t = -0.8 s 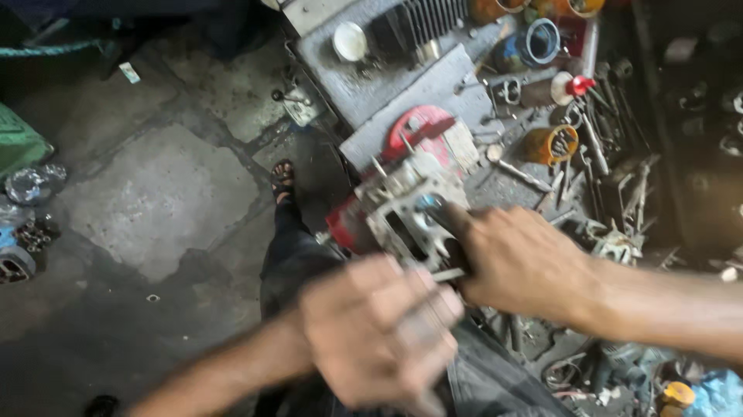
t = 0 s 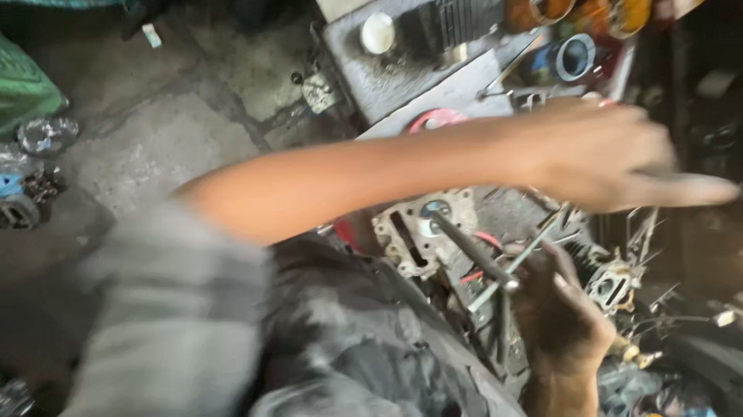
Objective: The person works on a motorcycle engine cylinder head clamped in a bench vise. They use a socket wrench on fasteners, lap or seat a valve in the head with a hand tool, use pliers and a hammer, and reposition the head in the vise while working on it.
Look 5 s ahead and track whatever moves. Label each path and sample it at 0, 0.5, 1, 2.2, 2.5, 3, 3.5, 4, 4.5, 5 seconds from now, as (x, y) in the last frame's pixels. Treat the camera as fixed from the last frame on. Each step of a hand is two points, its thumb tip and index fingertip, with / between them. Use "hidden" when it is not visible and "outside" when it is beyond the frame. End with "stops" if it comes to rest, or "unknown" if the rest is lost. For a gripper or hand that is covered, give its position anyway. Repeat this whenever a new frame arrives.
T-handle valve seat cutter: (485, 262) (457, 256) (505, 307) (508, 299) (487, 263) (460, 257) (515, 309) (470, 261) (488, 293) (486, 268)
left hand: (670, 225)/(584, 206) (436, 372)/(449, 345) (639, 289)/(617, 275) (642, 279)/(608, 263) (678, 247)/(581, 235) (423, 367)/(424, 347) (655, 299)/(620, 288) (423, 323)/(391, 290) (536, 314)/(535, 300) (648, 221)/(546, 207)
right hand: (554, 275)/(535, 231) (475, 286)/(471, 247) (495, 276)/(469, 283) (506, 284)/(487, 262) (541, 278)/(530, 226) (484, 293)/(478, 247) (511, 275)/(471, 260) (475, 284)/(482, 244) (500, 304)/(480, 253) (554, 277)/(555, 228)

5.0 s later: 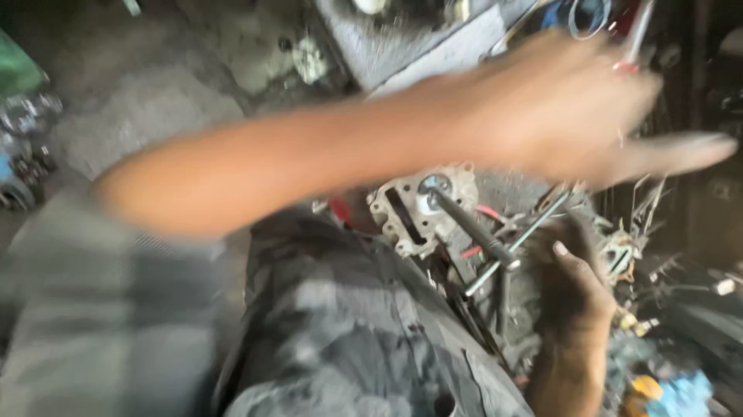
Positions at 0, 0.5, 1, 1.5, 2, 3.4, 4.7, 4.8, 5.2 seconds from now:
T-handle valve seat cutter: (485, 240) (458, 236) (500, 262) (472, 235) hidden (511, 271) (516, 279) (499, 253) (479, 233)
left hand: (657, 189)/(549, 176) (424, 327)/(436, 311) (677, 229)/(626, 230) (443, 287)/(403, 278) (602, 262)/(600, 232) (666, 254)/(618, 238) (649, 245)/(632, 233) (685, 226)/(651, 224) (453, 284)/(425, 270)
right hand: (554, 248)/(558, 198) (476, 271)/(475, 211) (506, 258)/(469, 223) (489, 261)/(478, 196) (499, 281)/(487, 238) (501, 239)/(467, 227) (521, 248)/(482, 220) (527, 256)/(489, 219) (506, 260)/(508, 199)

